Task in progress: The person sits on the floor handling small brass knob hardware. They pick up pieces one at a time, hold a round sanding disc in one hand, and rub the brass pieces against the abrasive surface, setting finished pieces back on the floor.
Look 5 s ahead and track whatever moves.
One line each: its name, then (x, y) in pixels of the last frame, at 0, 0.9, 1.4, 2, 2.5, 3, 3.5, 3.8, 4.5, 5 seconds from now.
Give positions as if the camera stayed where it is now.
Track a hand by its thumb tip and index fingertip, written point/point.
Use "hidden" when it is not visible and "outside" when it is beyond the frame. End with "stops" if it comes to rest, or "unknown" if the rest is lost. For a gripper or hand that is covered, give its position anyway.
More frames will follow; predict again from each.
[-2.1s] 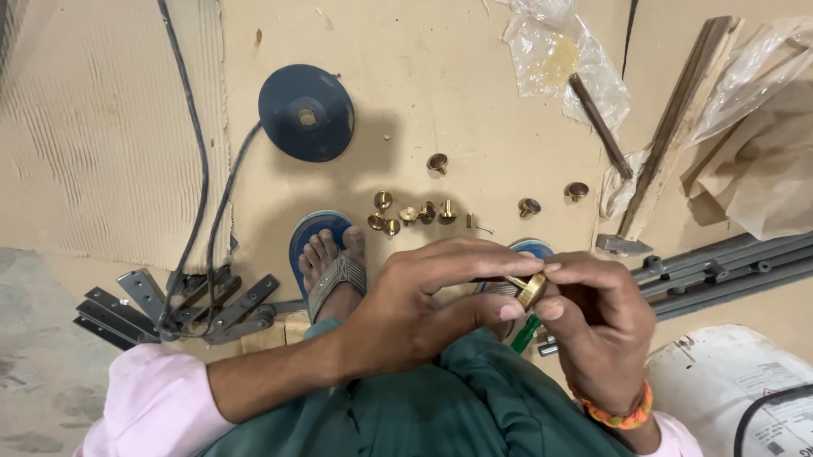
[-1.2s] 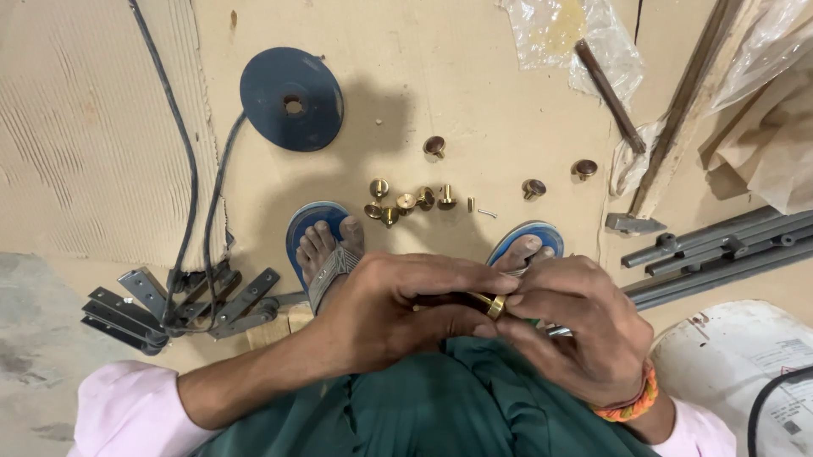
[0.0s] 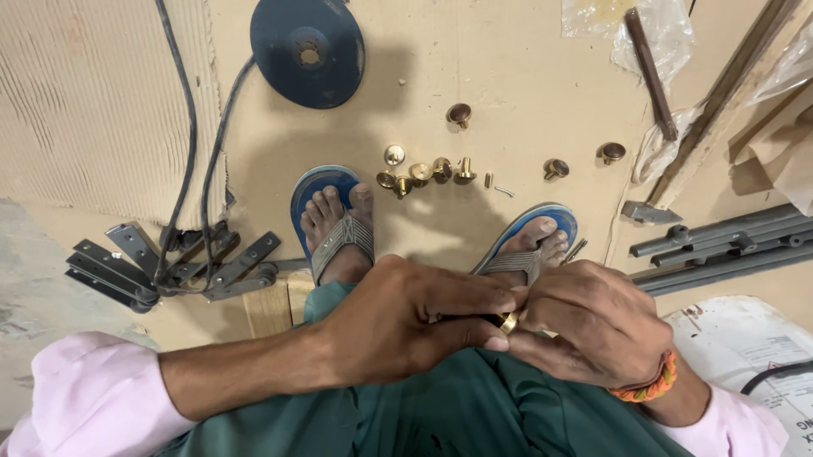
brass knob with dark brown cap: (507, 322) (511, 300) (513, 292) (491, 243) (485, 225) (516, 112) (516, 121) (543, 120) (515, 231) (480, 204)
left hand: (491, 342)/(513, 302) (495, 323)/(534, 285) (484, 289)/(515, 279) (483, 261)/(492, 228) (477, 244)/(488, 207) (434, 198)/(452, 184) (431, 198)/(451, 183) (428, 199)/(448, 185) (499, 257)/(525, 201) (463, 217)/(488, 175)
right hand: (497, 330)/(534, 304) (508, 346)/(583, 303) (528, 312)/(539, 261) (495, 265)/(502, 237) (504, 244)/(503, 219) (532, 130)/(534, 108) (533, 142)/(540, 123) (544, 141)/(547, 121) (530, 236)/(541, 218) (522, 209)/(526, 191)

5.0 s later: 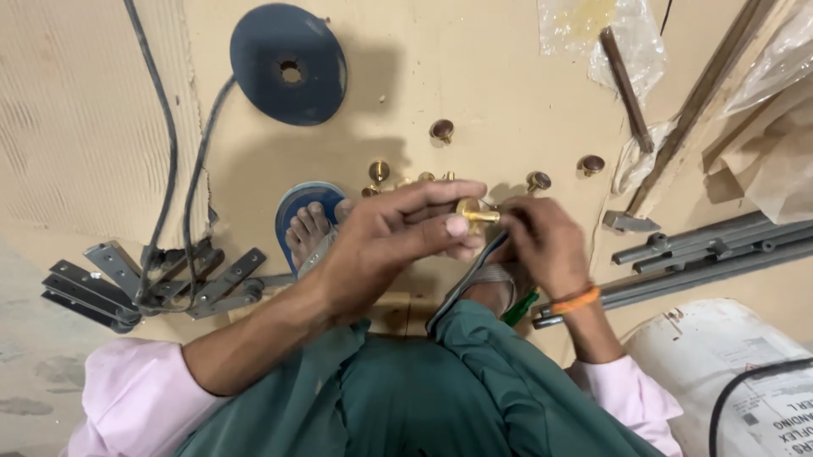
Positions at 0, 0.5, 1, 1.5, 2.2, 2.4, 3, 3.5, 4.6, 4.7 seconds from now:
brass knob with dark brown cap: (471, 213) (476, 220) (479, 229) (477, 248) (467, 253) (468, 258) (495, 265) (497, 278) hidden hidden
small silver screw: hidden hidden (515, 243) (512, 260) (504, 265) (513, 267) (535, 272) (527, 274) (488, 283) (484, 289)
left hand: (457, 226)/(478, 187) (462, 237)/(485, 202) (468, 250)/(487, 208) (472, 270)/(486, 235) (460, 266)/(472, 236) (461, 269)/(472, 241) (484, 288)/(503, 244) (498, 304)/(519, 255) (466, 290)/(456, 285) (463, 297)/(460, 294)
right hand: (508, 219)/(512, 202) (527, 233)/(529, 219) (528, 242)/(534, 231) (521, 261)/(525, 256) (510, 279)/(518, 262) (501, 294)/(520, 257) (518, 275)/(526, 261) (537, 269)/(538, 265) (504, 285)/(508, 268) (494, 287)/(502, 273)

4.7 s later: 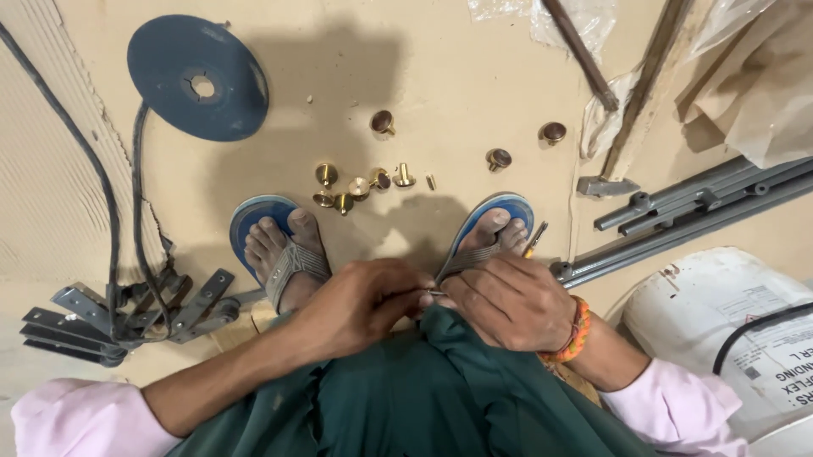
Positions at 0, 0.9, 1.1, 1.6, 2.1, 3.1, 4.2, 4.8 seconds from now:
brass knob with dark brown cap: hidden (373, 251) (366, 242) (346, 216) (321, 184) (319, 178) (308, 183) (284, 197)
wooden-handled hammer: (642, 89) (619, 100) (639, 135) (605, 254) (458, 271) (457, 259) (439, 244) (424, 90)
small silver screw: (436, 293) (393, 247) (388, 236) (365, 242) hidden hidden hidden (295, 176)
left hand: (421, 301)/(420, 297) (381, 263)/(396, 245) (387, 260)/(399, 239) (360, 248)/(368, 228) (316, 223)/(323, 193) (295, 204)/(297, 170) (283, 200)/(291, 164) (299, 223)/(291, 152)
right hand: (448, 289)/(452, 273) (651, 136)/(629, 120) (671, 155)/(647, 135) (617, 320)/(642, 260) (486, 306)/(499, 278) (450, 290)/(446, 273) (435, 282)/(446, 264) (428, 160)/(452, 100)

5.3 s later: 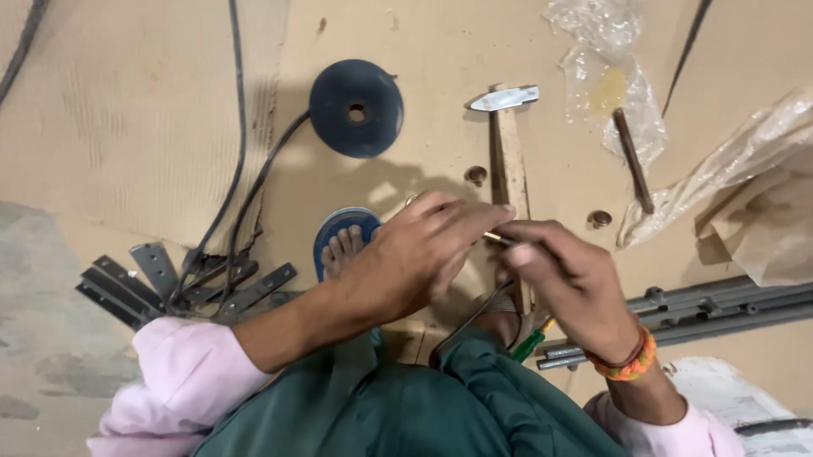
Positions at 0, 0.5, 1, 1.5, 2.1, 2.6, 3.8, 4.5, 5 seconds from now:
brass knob with dark brown cap: (484, 236) (497, 260) (502, 259) (504, 261) (500, 263) (494, 260) (502, 255) (486, 243) (495, 249)
small silver screw: (504, 241) (511, 253) (518, 265) hidden hidden (518, 276) (511, 267) (518, 265) (557, 198)
left hand: (462, 254)/(503, 205) (488, 280)/(513, 237) (498, 284)/(517, 240) (500, 279)/(519, 238) (492, 282)/(509, 241) (483, 281)/(491, 242) (493, 279)/(500, 241) (486, 268)/(487, 233) (489, 266)/(496, 233)
right hand: (531, 246)/(513, 223) (522, 271)/(498, 262) (528, 276)/(516, 261) (527, 277)/(520, 255) (521, 268)/(518, 258) (522, 274)/(525, 253) (527, 272)/(531, 260) (521, 271)/(534, 259) (554, 201)/(563, 193)

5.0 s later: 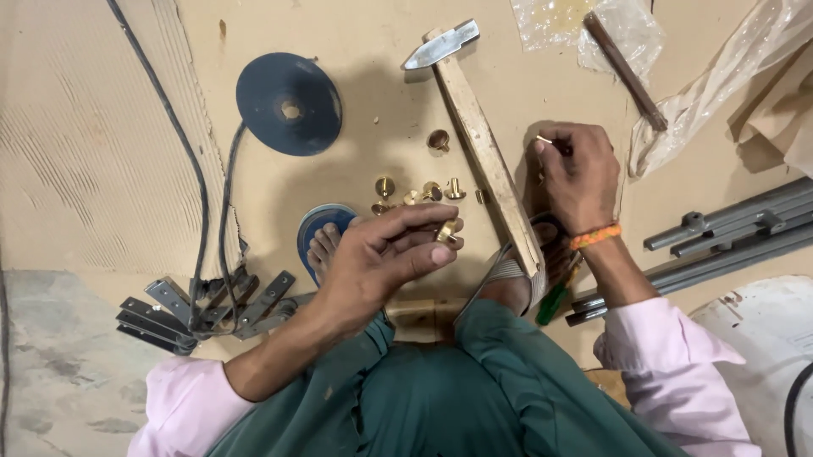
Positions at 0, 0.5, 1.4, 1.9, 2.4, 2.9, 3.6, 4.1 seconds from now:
brass knob with dark brown cap: (448, 234) (454, 231) outside outside outside outside outside (433, 71)
small silver screw: (547, 141) (517, 149) stops
left hand: (440, 256)/(451, 213) (437, 257)/(442, 207) outside outside outside outside outside (271, 123)/(262, 93)
right hand: (541, 146)/(550, 134) (453, 255)/(456, 208) outside outside outside outside outside (433, 101)/(437, 34)

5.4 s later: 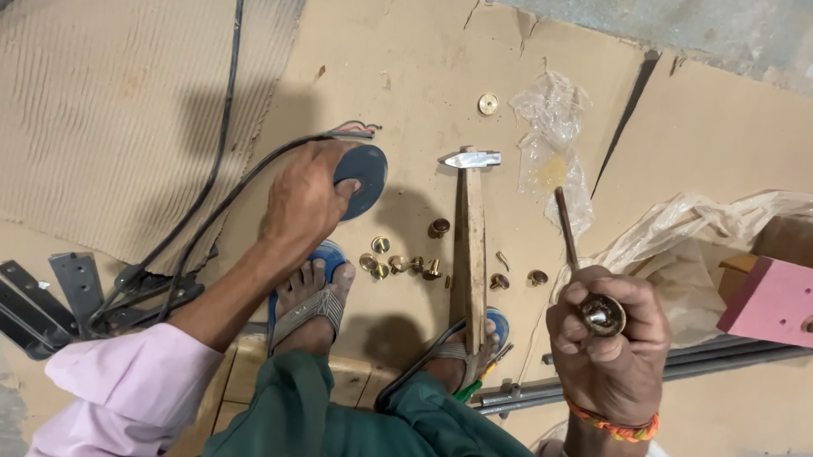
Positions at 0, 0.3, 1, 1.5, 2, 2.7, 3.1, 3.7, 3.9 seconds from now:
brass knob with dark brown cap: (601, 314) (598, 312) (593, 323) (579, 305) (572, 294) (558, 279) (552, 275) stops
dark blue round sanding disc: (354, 182) (354, 182) (353, 184) (424, 221) (457, 243) (498, 269) (505, 282) (504, 277) (507, 275)
left hand: (357, 187)/(351, 145) (357, 181)/(355, 146) (352, 173)/(343, 143) (415, 213)/(416, 185) (445, 256)/(438, 222) (495, 295)/(505, 258) (499, 310)/(499, 262) (497, 302)/(502, 254) (510, 302)/(506, 254)
right hand: (614, 344)/(604, 297) (606, 347)/(609, 299) (594, 350)/(600, 307) (572, 329)/(590, 288) (562, 316)/(587, 282) (546, 292)/(575, 272) (541, 290)/(567, 268) (539, 284)/(566, 264) (541, 283)/(570, 263)

